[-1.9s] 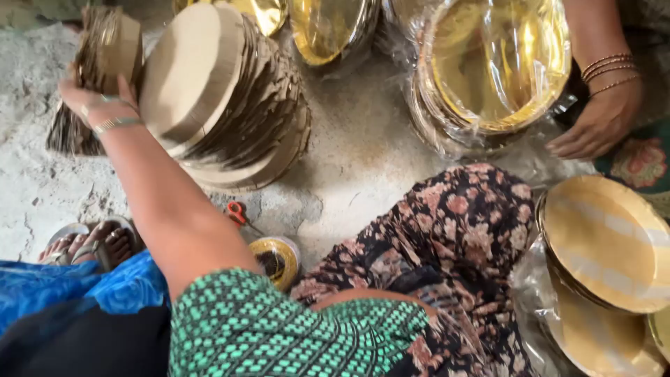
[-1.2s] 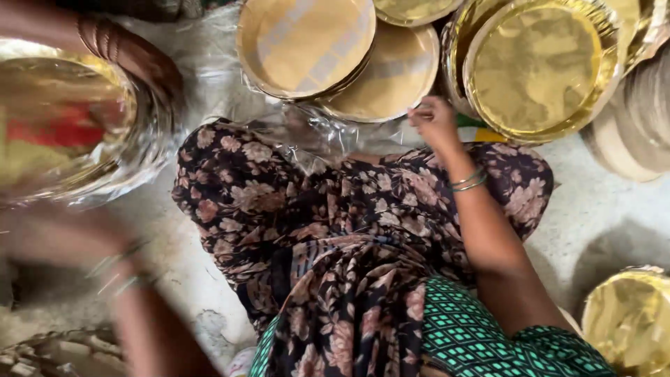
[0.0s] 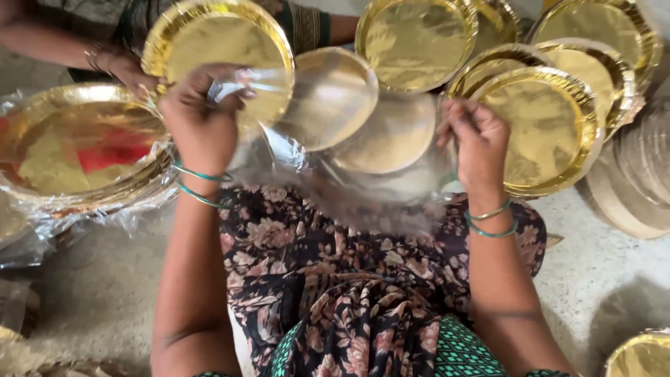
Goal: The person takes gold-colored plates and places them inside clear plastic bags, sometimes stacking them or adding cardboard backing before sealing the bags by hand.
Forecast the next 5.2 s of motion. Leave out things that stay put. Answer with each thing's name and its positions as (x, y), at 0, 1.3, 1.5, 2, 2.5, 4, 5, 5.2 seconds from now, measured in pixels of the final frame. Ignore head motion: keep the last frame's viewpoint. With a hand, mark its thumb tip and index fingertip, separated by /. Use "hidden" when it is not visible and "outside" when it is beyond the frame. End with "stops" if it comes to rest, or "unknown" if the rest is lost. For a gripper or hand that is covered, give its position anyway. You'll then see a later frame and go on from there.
clear plastic bag: (335, 157) (321, 210) (326, 203) (325, 214) (303, 212) (296, 195) (270, 197) (287, 203)
left hand: (237, 83)/(241, 73) (207, 162)/(202, 142) (220, 182)/(219, 163) (237, 212)/(209, 186) (220, 201)/(191, 179) (345, 224)/(319, 203) (179, 199)/(173, 197) (236, 219)/(247, 212)
right hand: (454, 107)/(446, 107) (401, 135)/(404, 121) (397, 131)/(403, 119) (396, 185)/(396, 169) (371, 203)/(389, 173) (331, 205)/(331, 208) (349, 195)/(352, 186) (338, 151)/(346, 114)

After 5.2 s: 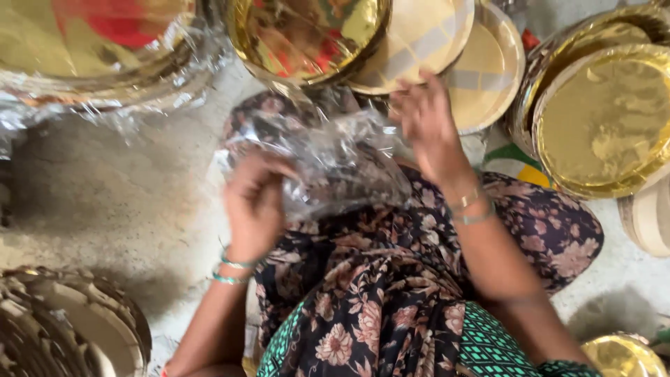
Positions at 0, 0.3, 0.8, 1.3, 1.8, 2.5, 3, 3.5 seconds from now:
clear plastic bag: (319, 162) (318, 165) (302, 142) (291, 94) (345, 88) (396, 126) (353, 155) (380, 86)
stack of gold foil plates: (309, 29) (316, 31) (547, 70) (398, 165) (408, 191) (394, 188) (375, 191) (376, 145)
left hand: (270, 175)/(286, 172) (332, 220)/(331, 177) (340, 150)/(323, 101) (381, 162)/(408, 34) (430, 196)/(458, 60) (344, 140)/(372, 81) (283, 160)/(267, 155) (319, 76)/(304, 83)
right hand: (399, 119)/(416, 73) (362, 49)/(369, 48) (570, 161)/(562, 153) (503, 200)/(551, 151) (489, 24)/(482, 13) (536, 154)/(510, 152) (523, 161)/(498, 164) (468, 121)/(458, 124)

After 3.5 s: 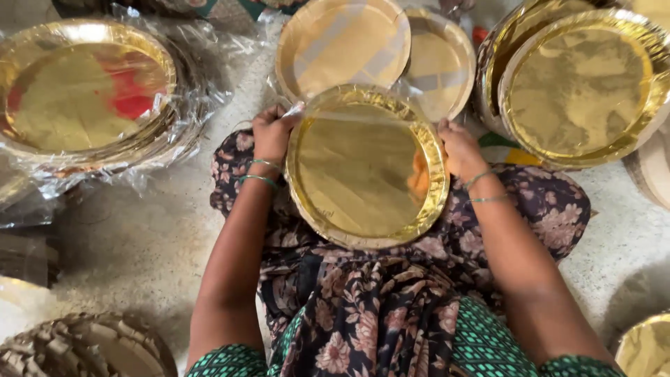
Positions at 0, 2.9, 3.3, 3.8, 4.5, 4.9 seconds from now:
clear plastic bag: (361, 117) (106, 125) stops
stack of gold foil plates: (367, 168) (87, 114) stops
left hand: (293, 123)/(281, 131) (322, 145)/(302, 143) (330, 145)/(310, 137) (255, 111)/(242, 80) (241, 113)/(238, 110) (250, 88)/(249, 75)
right hand: (441, 124)/(432, 129) (412, 149)/(439, 132) (398, 172)/(411, 177) (404, 182)/(412, 152) (395, 177)/(403, 161) (399, 172)/(404, 154)

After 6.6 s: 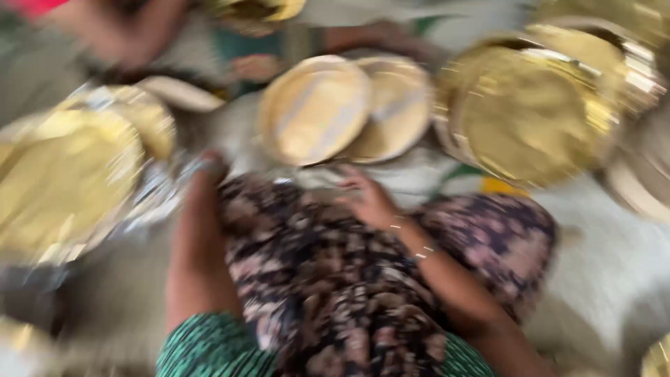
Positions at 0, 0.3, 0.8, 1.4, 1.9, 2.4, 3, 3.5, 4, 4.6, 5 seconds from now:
clear plastic bag: (267, 178) (280, 152) (299, 203) (264, 233) (269, 241) (276, 212) (259, 201) (249, 186) (246, 182) (257, 193) (280, 172)
stack of gold foil plates: (317, 115) (317, 115) (317, 115) (317, 115) (317, 115) (317, 115) (317, 115) (317, 115) (312, 101) (410, 178) (337, 176)
tan paper plate with grey stripes: (315, 110) (315, 110) (315, 110) (315, 110) (315, 110) (315, 110) (315, 110) (315, 110) (311, 97) (410, 173) (337, 166)
left hand: (241, 152)/(230, 141) (240, 132)/(252, 115) (242, 146)/(250, 134) (176, 231)/(192, 230) (266, 258)/(248, 249) (259, 162)/(266, 157) (341, 211)/(306, 192) (234, 182)/(239, 183) (260, 205)/(272, 195) (307, 150)/(327, 146) (329, 209)/(362, 184)
right hand: (339, 199)/(343, 169) (347, 201)/(348, 170) (328, 165)/(349, 126) (314, 201)/(309, 185) (306, 221)/(290, 193) (315, 204)/(313, 211) (321, 199)/(329, 204) (339, 179)/(349, 199) (350, 108)/(373, 102) (482, 178)/(490, 159) (453, 160)/(442, 144)

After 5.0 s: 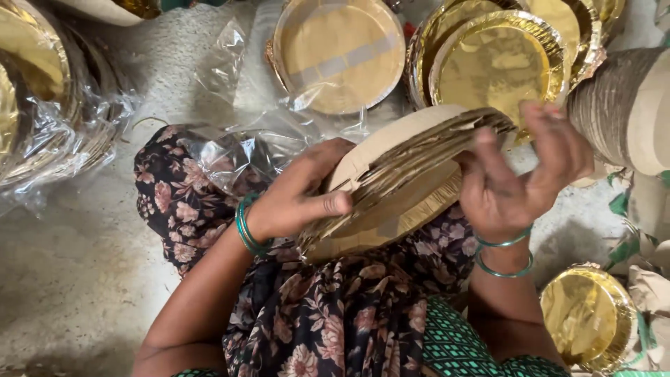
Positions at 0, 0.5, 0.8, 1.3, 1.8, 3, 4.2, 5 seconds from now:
clear plastic bag: (262, 147) (262, 147) (282, 152) (309, 158) (331, 164) hidden (495, 123) (408, 128)
stack of gold foil plates: (403, 188) (375, 156) (314, 182) (410, 201) (451, 193) (369, 201) (421, 219) (379, 172)
tan paper plate with grey stripes: (403, 173) (495, 260) hidden hidden hidden hidden hidden hidden
left hand: (348, 209)/(364, 162) (306, 153)/(316, 125) (210, 155)/(211, 133) (333, 146)/(340, 142) (327, 110)/(323, 99) (299, 225)/(347, 118) (400, 230)/(406, 106) (301, 135)/(275, 84)
right hand: (478, 143)/(493, 132) (523, 245)/(550, 230) unknown

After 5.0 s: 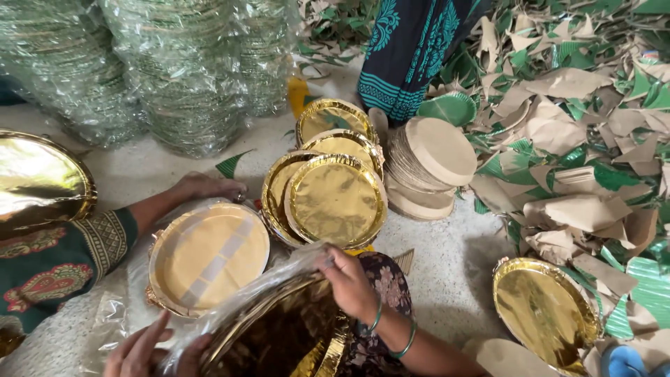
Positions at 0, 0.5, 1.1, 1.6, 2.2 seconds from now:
clear plastic bag: (251, 293) (225, 315) (266, 301) (256, 283) (267, 313)
stack of gold foil plates: (277, 330) (261, 346) (275, 336) (274, 325) (283, 335)
right hand: (321, 257)/(316, 269) (315, 269)/(303, 266) (347, 261)/(352, 269) (316, 238)/(311, 240) (366, 296)/(362, 294)

